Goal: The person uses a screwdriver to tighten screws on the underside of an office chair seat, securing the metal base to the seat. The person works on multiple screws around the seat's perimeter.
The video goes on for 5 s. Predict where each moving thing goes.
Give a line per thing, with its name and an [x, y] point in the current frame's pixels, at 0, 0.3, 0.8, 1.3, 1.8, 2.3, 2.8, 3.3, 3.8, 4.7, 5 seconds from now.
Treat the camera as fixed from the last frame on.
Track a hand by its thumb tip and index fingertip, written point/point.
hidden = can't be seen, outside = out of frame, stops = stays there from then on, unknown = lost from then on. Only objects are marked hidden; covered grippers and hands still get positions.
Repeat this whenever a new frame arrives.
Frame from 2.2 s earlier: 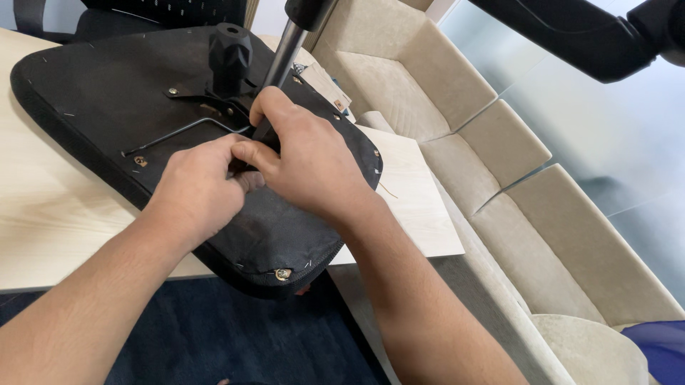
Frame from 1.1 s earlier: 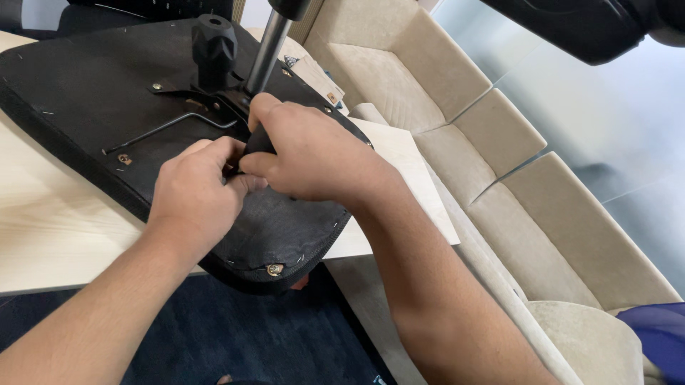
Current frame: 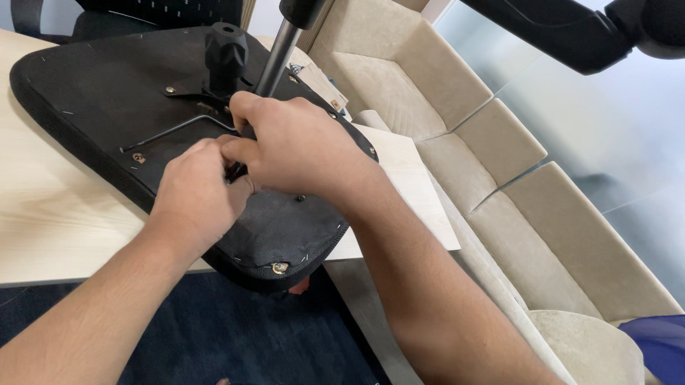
black-handled screwdriver: [240, 158] [241, 147] [239, 156] [242, 159] [247, 150] [250, 149] [246, 150] [249, 144] [246, 136] [241, 136] [248, 139]
left hand: [255, 181]/[243, 160] [251, 173]/[244, 162] [256, 174]/[247, 168] [256, 185]/[246, 168] [254, 178]/[248, 163] [254, 179]/[249, 168] [250, 168]/[250, 151] [256, 168]/[246, 156] [243, 166]/[244, 150] [240, 166]/[241, 146] [255, 173]/[243, 150]
right hand: [234, 149]/[250, 136] [241, 158]/[245, 125] [233, 147]/[266, 139] [234, 150]/[248, 131] [251, 163]/[254, 135] [260, 163]/[255, 129] [232, 142]/[255, 123] [237, 134]/[252, 115] [232, 138]/[238, 100] [234, 151]/[220, 89] [226, 142]/[240, 92]

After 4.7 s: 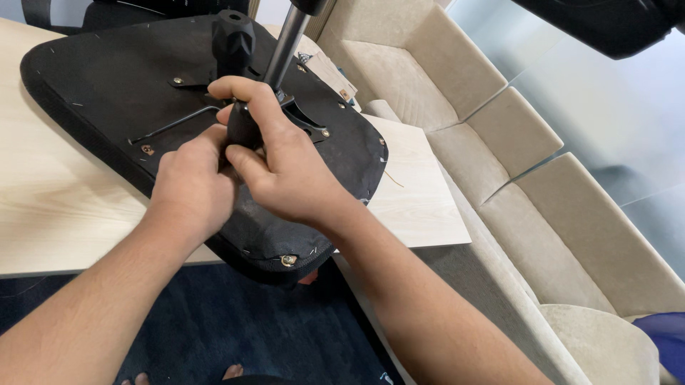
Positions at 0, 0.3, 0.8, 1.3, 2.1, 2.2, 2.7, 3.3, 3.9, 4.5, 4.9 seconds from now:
black-handled screwdriver: [239, 135] [246, 137] [246, 135] [248, 135] [250, 132] [247, 132] [248, 128] [239, 135] [248, 154] stops
left hand: [239, 164]/[241, 144] [254, 171]/[242, 148] [240, 169]/[238, 150] [246, 163]/[241, 146] [254, 163]/[247, 134] [242, 161]/[239, 139] [250, 160]/[239, 151] [247, 160]/[241, 146] [258, 176]/[254, 161] [257, 177]/[258, 167] [236, 211]/[225, 184]
right hand: [231, 150]/[217, 86] [224, 140]/[238, 89] [237, 149]/[239, 89] [234, 148]/[232, 89] [231, 141]/[242, 93] [230, 141]/[238, 92] [231, 138]/[244, 91] [220, 136]/[232, 102] [251, 168]/[253, 135] [259, 181]/[231, 131] [254, 155]/[252, 132]

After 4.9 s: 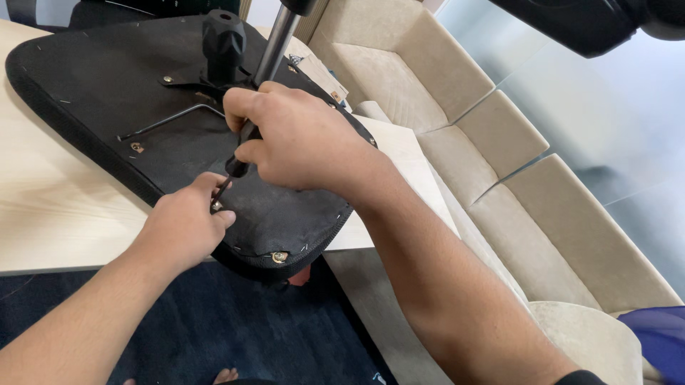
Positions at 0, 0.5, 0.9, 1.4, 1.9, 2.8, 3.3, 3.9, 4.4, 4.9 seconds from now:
black-handled screwdriver: [242, 156] [247, 162] [239, 158] [240, 159] [245, 157] [255, 165] [255, 141] [249, 139] [242, 139] [249, 135]
small metal screw: [215, 201] [217, 206] [214, 204] [217, 207] [219, 206] [223, 210] [226, 213] hidden hidden hidden
left hand: [231, 213]/[220, 186] [224, 219]/[221, 194] [223, 224]/[216, 189] [223, 226]/[219, 194] [221, 224]/[222, 191] [261, 198]/[237, 166] [268, 156]/[262, 133] [258, 153]/[251, 137] [263, 168]/[251, 148] [257, 159]/[252, 140]
right hand: [249, 156]/[247, 133] [253, 157]/[255, 127] [248, 154]/[240, 118] [236, 143]/[247, 113] [242, 139]/[259, 115] [254, 150]/[278, 118] [262, 150]/[254, 120] [252, 144]/[261, 120] [230, 130]/[256, 121] [256, 145]/[253, 122]

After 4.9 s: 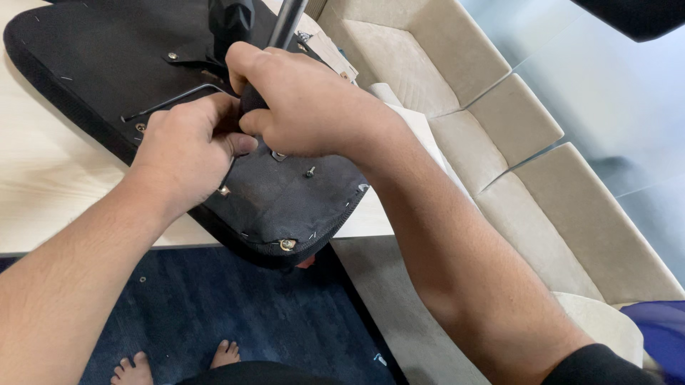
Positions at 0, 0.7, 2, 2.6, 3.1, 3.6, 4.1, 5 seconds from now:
black-handled screwdriver: [247, 109] [236, 105] [239, 100] [238, 105] [238, 122] [236, 130] [239, 131] [237, 135]
left hand: [256, 136]/[251, 115] [245, 146]/[239, 131] [240, 136]/[240, 136] [240, 136]/[239, 123] [234, 155]/[232, 146] [198, 181]/[209, 165] [204, 187]/[212, 168] [208, 194]/[214, 175]
right hand: [255, 121]/[252, 94] [230, 108]/[233, 84] [225, 107]/[219, 49] [233, 113]/[230, 54] [235, 115]/[224, 63] [242, 118]/[227, 74] [237, 111]/[246, 71] [235, 114]/[257, 97]

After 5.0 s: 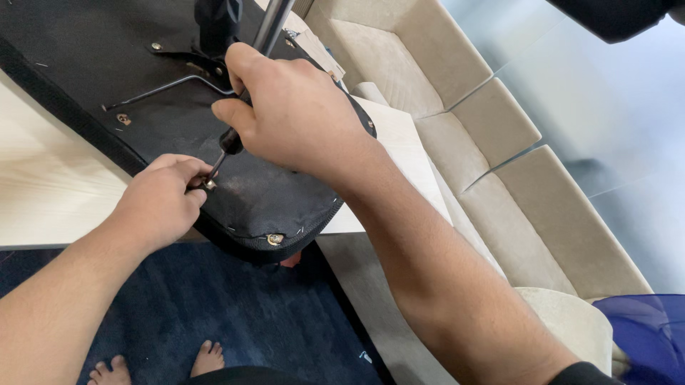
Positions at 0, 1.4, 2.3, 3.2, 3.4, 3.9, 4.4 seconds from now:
black-handled screwdriver: [234, 135] [232, 134] [236, 130] [228, 136] [228, 135] [251, 137] [281, 215]
left hand: [201, 193]/[207, 174] [202, 193]/[208, 175] [204, 192]/[207, 176] [206, 194]/[206, 175] [208, 194]/[209, 177] [206, 192]/[211, 175] [92, 111]/[86, 104]
right hand: [233, 114]/[255, 97] [227, 114]/[245, 87] [264, 125]/[234, 84] [224, 111]/[239, 88] [232, 115]/[239, 80] [251, 114]/[283, 96] [321, 222]/[317, 235]

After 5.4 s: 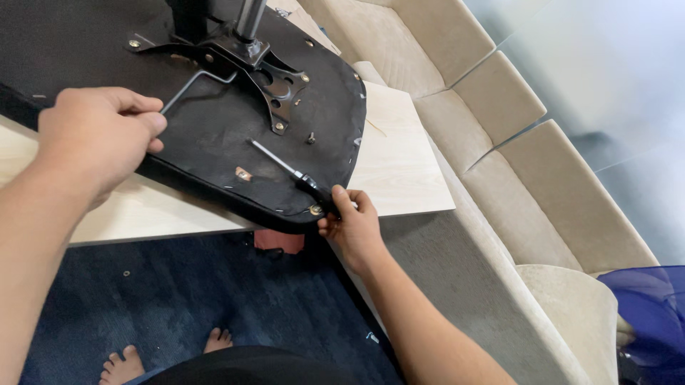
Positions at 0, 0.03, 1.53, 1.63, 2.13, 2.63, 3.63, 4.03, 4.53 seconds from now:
black-handled screwdriver: [304, 181] [310, 180] [324, 124] [328, 135] [311, 167] [334, 129] [294, 148] [306, 163] [306, 160]
black office chair seat with metal base: [187, 83] [187, 86] [181, 94] [178, 93] [162, 90] [180, 85] [184, 92] stops
small metal screw: hidden hidden hidden hidden hidden hidden [193, 155] [211, 154] [216, 165]
left hand: [158, 122]/[157, 110] [167, 127]/[165, 113] [56, 96]/[16, 73] [36, 93]/outside [49, 96]/[28, 109] [78, 119]/[51, 139] [206, 162]/[209, 148] [215, 155]/[213, 147] [209, 166]/[222, 154]
right hand: [337, 188]/[334, 196] [341, 185]/[338, 194] [319, 145]/[322, 141] [321, 149]/[325, 147] [300, 178]/[307, 176] [303, 142]/[307, 144] [266, 156]/[268, 158] [282, 168]/[283, 172] [288, 173]/[284, 165]

